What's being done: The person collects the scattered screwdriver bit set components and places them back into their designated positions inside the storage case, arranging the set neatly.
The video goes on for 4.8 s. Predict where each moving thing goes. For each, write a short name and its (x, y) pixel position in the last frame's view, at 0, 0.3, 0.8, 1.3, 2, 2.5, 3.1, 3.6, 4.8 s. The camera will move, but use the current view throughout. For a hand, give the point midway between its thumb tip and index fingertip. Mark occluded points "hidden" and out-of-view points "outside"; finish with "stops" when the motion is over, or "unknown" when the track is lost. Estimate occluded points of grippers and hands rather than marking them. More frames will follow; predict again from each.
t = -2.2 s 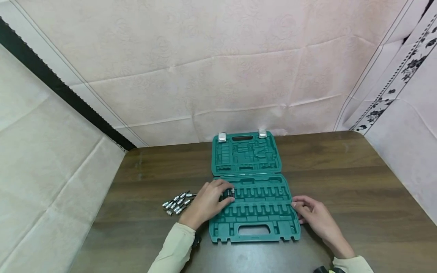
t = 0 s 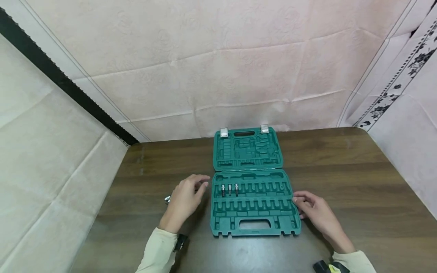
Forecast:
chrome bit socket with black tip: hidden hidden hidden hidden (183, 209) (186, 211) (196, 213) (198, 212) (208, 202)
left hand: (207, 182) (190, 184) (180, 201) (179, 208) (177, 210) (186, 214) (196, 217) (197, 217) (207, 204)

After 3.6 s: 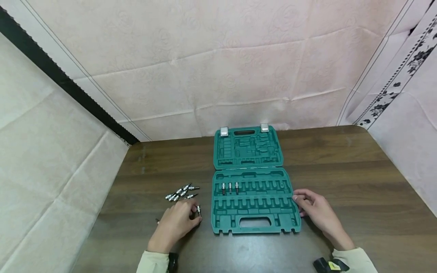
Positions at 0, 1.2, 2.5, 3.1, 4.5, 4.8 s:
chrome bit socket with black tip: (199, 211) (209, 201) (224, 205) stops
left hand: (198, 215) (207, 203) (224, 206) (224, 206) (220, 204) (204, 208)

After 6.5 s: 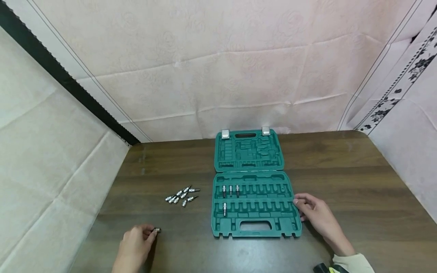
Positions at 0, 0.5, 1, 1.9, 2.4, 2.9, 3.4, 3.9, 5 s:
chrome bit socket with black tip: (156, 230) (160, 224) (166, 224) (177, 222) (184, 221) (194, 217) (202, 214) (211, 210) (228, 208)
left hand: (154, 233) (160, 225) (167, 226) (178, 225) (183, 224) (193, 222) (200, 218) (209, 214) (227, 210)

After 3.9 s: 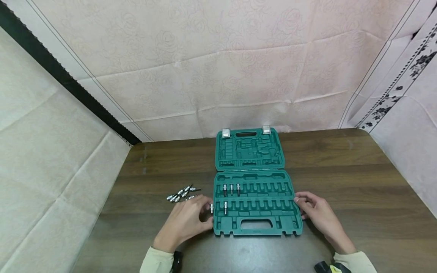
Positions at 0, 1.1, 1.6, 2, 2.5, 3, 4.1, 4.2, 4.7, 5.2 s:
chrome bit socket with black tip: (212, 209) (229, 207) (233, 205) stops
left hand: (210, 213) (227, 209) (232, 207) (233, 207) (232, 208) (233, 209) (225, 202) (219, 199) (193, 195) (190, 197)

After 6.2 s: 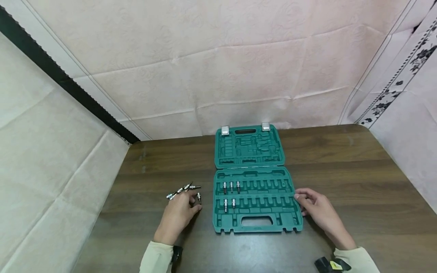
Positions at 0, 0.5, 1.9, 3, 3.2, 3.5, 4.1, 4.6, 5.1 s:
chrome bit socket with black tip: (199, 198) (203, 199) (209, 200) (225, 198) (228, 198) (233, 198) (240, 201) stops
left hand: (199, 202) (203, 200) (209, 204) (226, 201) (229, 201) (233, 201) (240, 203) stops

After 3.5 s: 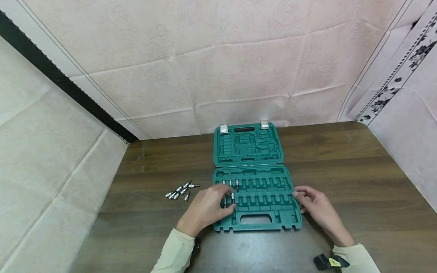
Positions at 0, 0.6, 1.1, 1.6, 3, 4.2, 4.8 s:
chrome bit socket with black tip: (232, 196) (239, 199) (241, 200) stops
left hand: (232, 199) (239, 201) (241, 203) (241, 203) (237, 196) (194, 186) (197, 188)

